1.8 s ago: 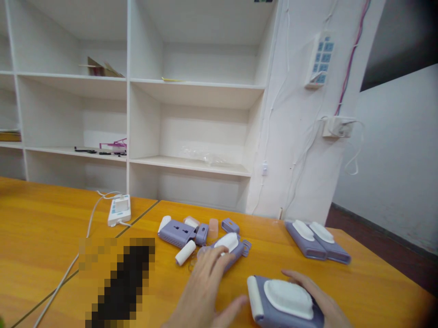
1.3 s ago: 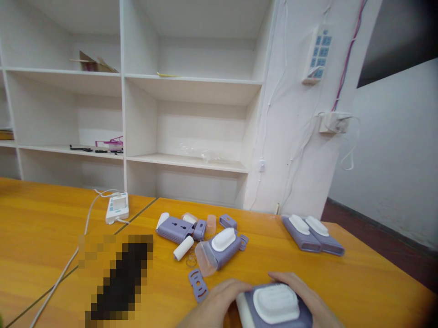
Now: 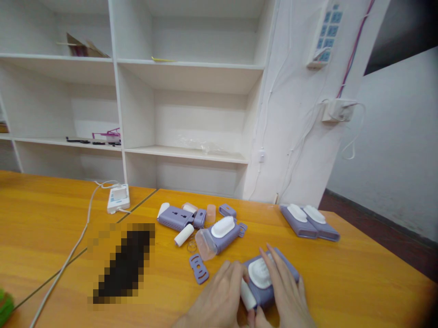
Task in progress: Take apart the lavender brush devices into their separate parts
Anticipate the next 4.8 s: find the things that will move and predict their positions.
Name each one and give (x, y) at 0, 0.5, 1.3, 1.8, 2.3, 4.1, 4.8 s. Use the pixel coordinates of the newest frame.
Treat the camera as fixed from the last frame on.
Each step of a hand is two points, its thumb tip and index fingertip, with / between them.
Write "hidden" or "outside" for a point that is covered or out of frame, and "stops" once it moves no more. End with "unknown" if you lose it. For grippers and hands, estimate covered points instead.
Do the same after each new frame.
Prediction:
lavender brush body with white bristle pad: (268, 278) (267, 278) (264, 273) (266, 273) (266, 277) (252, 292) (253, 287)
white roller: (246, 294) (247, 294) (245, 290) (239, 293) (204, 234) (183, 234) (183, 234)
left hand: (241, 319)/(248, 286) (243, 321)/(250, 271) (249, 319)/(248, 275) outside/(250, 271) (212, 239)/(211, 225) (240, 326)/(240, 258) outside/(233, 251)
right hand: (265, 306)/(263, 252) (263, 306)/(263, 254) (260, 304)/(261, 255) (269, 282)/(272, 247) (275, 273)/(276, 257) (272, 278)/(262, 282) (275, 275)/(276, 290)

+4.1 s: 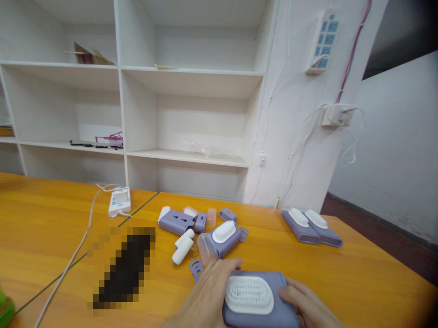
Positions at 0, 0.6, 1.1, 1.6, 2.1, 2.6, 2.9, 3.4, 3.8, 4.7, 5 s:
lavender brush body with white bristle pad: (253, 299) (254, 294) (258, 291) (257, 285) (256, 292) (252, 296) (252, 296) (251, 291) (251, 289) (254, 285) (258, 277)
lavender end cap with oval hole: (287, 299) (291, 295) (294, 292) (294, 293) (295, 298) (293, 298) (292, 299) (288, 295) (290, 293) (291, 289) (293, 285)
left hand: outside/(241, 263) outside/(233, 257) outside/(237, 275) (240, 311)/(240, 266) outside/(232, 259) outside/(235, 268) outside/(237, 269) outside/(235, 267) outside/(232, 266) (245, 320)/(237, 267) (236, 298)/(233, 276)
right hand: (273, 285)/(263, 288) (276, 281)/(278, 297) (278, 278)/(274, 287) (279, 281)/(272, 288) (276, 291)/(275, 292) (273, 292)/(273, 296) (272, 290)/(272, 291) (273, 284)/(278, 295) (275, 279)/(271, 282) (279, 278)/(274, 270) (283, 271)/(280, 263)

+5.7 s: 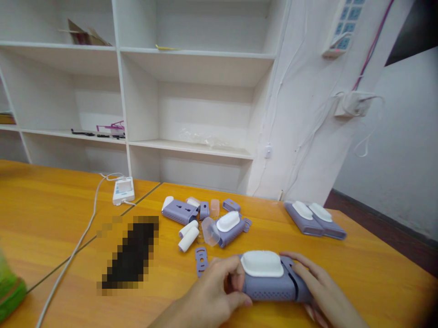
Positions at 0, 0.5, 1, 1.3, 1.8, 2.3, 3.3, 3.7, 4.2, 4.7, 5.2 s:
lavender brush body with white bristle pad: (266, 275) (265, 276) (275, 288) (277, 293) (269, 307) (252, 306) (241, 288) (250, 292) (263, 319) (269, 326) (258, 317)
lavender end cap with oval hole: (298, 278) (298, 280) (290, 273) (286, 268) (278, 262) (278, 262) (305, 301) (298, 288) (286, 272) stops
left hand: (251, 309)/(237, 290) (251, 306)/(242, 289) (250, 317)/(258, 289) (256, 312)/(248, 259) (247, 308)/(256, 298) (226, 285)/(229, 288) (218, 268)/(214, 271) (228, 281)/(223, 280) (248, 311)/(271, 286) (243, 320)/(244, 317) (231, 302)/(232, 298)
right hand: (288, 261)/(281, 255) (291, 264)/(284, 262) (280, 325)/(273, 257) outside/(275, 259) outside/(262, 275) outside/(270, 269) (277, 296)/(276, 303) (278, 287)/(273, 287) (273, 325)/(256, 288) (273, 314)/(254, 278) (276, 321)/(260, 283)

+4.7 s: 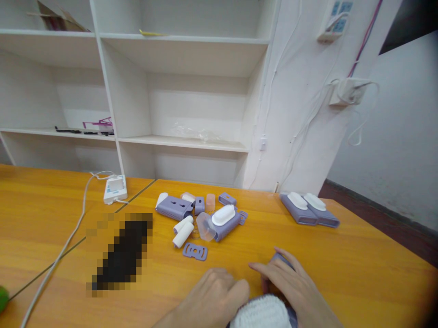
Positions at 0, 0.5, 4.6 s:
lavender brush body with white bristle pad: (264, 315) (253, 308) hidden
left hand: (238, 311)/(239, 308) (226, 295)/(227, 291) outside

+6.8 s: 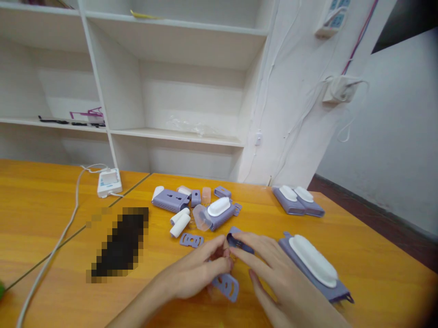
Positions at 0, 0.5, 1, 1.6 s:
lavender end cap with oval hole: (240, 241) (253, 252) (272, 266) (272, 266)
lavender slotted plate: (225, 284) (214, 255) (216, 267) (213, 264)
left hand: (232, 266)/(230, 265) (218, 283)/(215, 235) (220, 300)/(219, 250) (221, 253)/(219, 264)

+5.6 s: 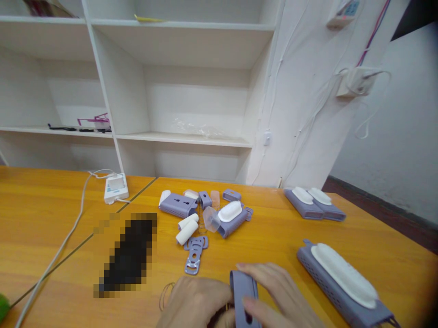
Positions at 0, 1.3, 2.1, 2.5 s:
lavender brush body with white bristle pad: (344, 283) (329, 277) (273, 257) (276, 263)
lavender slotted plate: (194, 259) (192, 250) (194, 260) (194, 260)
left hand: (235, 300)/(227, 322) (215, 277)/(240, 268) (256, 252)/(247, 243) (264, 270)/(252, 248)

